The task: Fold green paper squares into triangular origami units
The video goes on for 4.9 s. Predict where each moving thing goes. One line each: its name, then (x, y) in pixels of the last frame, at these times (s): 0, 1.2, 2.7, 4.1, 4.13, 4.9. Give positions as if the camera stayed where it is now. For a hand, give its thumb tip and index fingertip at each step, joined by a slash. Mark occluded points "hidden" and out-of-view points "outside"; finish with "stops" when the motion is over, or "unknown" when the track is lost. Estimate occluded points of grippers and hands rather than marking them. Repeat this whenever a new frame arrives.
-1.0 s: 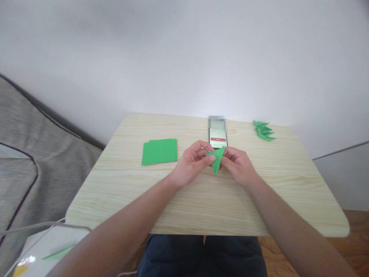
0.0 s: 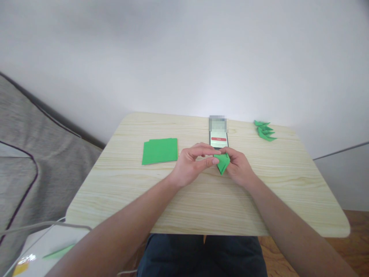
folded green origami paper: (223, 162) (212, 158) (214, 159) (215, 164) (215, 164) (216, 161)
left hand: (219, 162)/(221, 154) (213, 150)/(209, 154) (207, 156)/(209, 156) (215, 158)/(210, 161) stops
right hand: (216, 159)/(214, 158) (219, 160)/(219, 146) (219, 156)/(218, 150) (215, 161)/(217, 162) stops

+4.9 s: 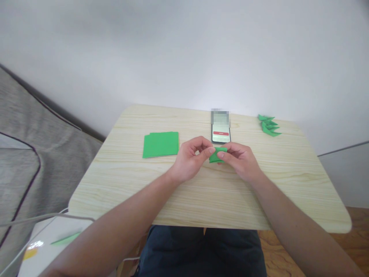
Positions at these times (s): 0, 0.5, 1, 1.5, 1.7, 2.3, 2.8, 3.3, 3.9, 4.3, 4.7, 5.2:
folded green origami paper: (217, 155) (218, 150) (220, 151) (218, 155) (218, 155) (218, 157) (218, 154) (217, 153) (219, 147) (221, 146) (219, 143) (219, 143)
left hand: (217, 149)/(212, 153) (217, 147)/(212, 141) (219, 151)/(218, 150) (216, 151)/(215, 156) (216, 151)/(214, 156) (216, 152)/(214, 157) (215, 153)/(216, 156) (216, 154)/(217, 156) (217, 145)/(212, 150) (220, 146)/(211, 153) (217, 143)/(208, 151) (216, 144)/(209, 150)
right hand: (218, 155)/(218, 157) (217, 155)/(216, 160) (222, 146)/(223, 149) (220, 152)/(221, 152) (221, 151)/(220, 153) (220, 152)/(219, 154) (219, 152)/(219, 149) (220, 152)/(220, 152) (218, 154)/(217, 156) (215, 157)/(214, 158) (214, 154)/(215, 161) (217, 154)/(216, 159)

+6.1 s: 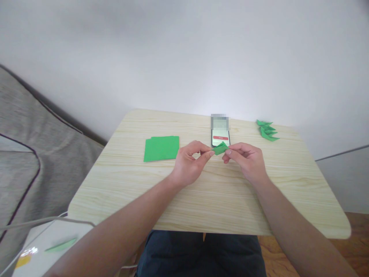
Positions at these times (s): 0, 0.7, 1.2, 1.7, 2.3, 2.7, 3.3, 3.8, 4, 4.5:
folded green origami paper: (220, 148) (217, 155) (215, 165) (220, 173) (221, 170) (221, 169) (218, 168) stops
left hand: (215, 152)/(211, 157) (218, 153)/(216, 157) (209, 159)/(216, 160) (215, 174)/(221, 174) (215, 172)/(219, 177) (215, 169)/(217, 172) (213, 167)/(213, 170) stops
right hand: (226, 151)/(227, 150) (220, 156)/(220, 153) (223, 166)/(217, 167) (229, 179)/(224, 174) (227, 177)/(221, 174) (228, 172)/(226, 171) (226, 168)/(226, 170) (226, 169)/(225, 169) (225, 168)/(225, 169) (219, 169)/(221, 168)

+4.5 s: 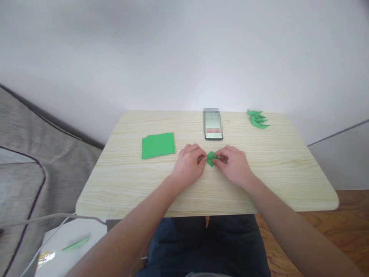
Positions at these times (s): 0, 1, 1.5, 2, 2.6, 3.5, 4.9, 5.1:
left hand: (204, 157)/(206, 160) (206, 157)/(206, 159) (206, 157)/(205, 159) (204, 157)/(208, 157) (202, 157)/(207, 158) (205, 160)/(210, 154) (203, 157)/(206, 155) (196, 157)/(204, 151)
right hand: (213, 160)/(215, 158) (214, 156)/(214, 156) (219, 156)/(218, 157) (220, 160)/(211, 157) (212, 170)/(208, 159) (213, 164)/(212, 155) (210, 167)/(209, 159) (209, 166)/(210, 158)

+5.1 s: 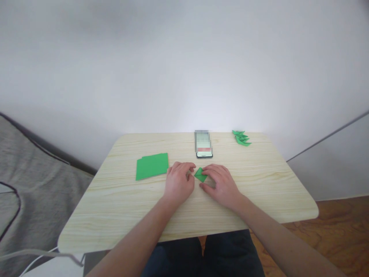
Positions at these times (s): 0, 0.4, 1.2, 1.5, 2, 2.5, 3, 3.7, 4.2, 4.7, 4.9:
folded green origami paper: (201, 175) (203, 175) (205, 176) (205, 176) (204, 175) (205, 169) (202, 164) stops
left hand: (190, 175)/(196, 169) (189, 178)/(198, 169) (195, 180)/(200, 180) (193, 181)/(202, 179) (196, 180)/(205, 173) (199, 170)/(199, 169) (202, 166)/(197, 164) (197, 163)/(196, 162) (197, 166)/(197, 166) (199, 166)/(198, 160) (200, 165)/(197, 164)
right hand: (202, 184)/(202, 176) (202, 184)/(202, 175) (206, 182)/(201, 174) (206, 181)/(201, 173) (206, 177)/(201, 173) (204, 172)/(203, 168) (201, 166)/(201, 165) (203, 164)/(203, 163) stops

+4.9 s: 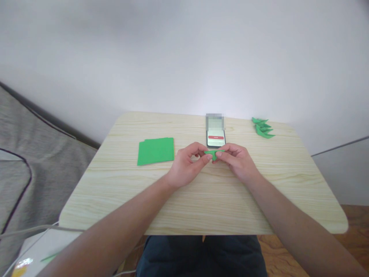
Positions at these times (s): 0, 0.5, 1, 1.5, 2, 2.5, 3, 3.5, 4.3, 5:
left hand: (212, 157)/(208, 155) (209, 155)/(209, 159) (207, 153)/(207, 158) (211, 158)/(211, 163) (209, 153)/(207, 160) (208, 152)/(207, 159) (211, 156)/(210, 161) stops
right hand: (216, 155)/(217, 155) (216, 155)/(216, 153) (218, 153)/(215, 153) (213, 158)/(214, 159) (216, 155)/(214, 157) (217, 154)/(216, 160) (214, 156)/(213, 158) (217, 156)/(216, 157) (217, 156)/(215, 152) (217, 157)/(215, 148)

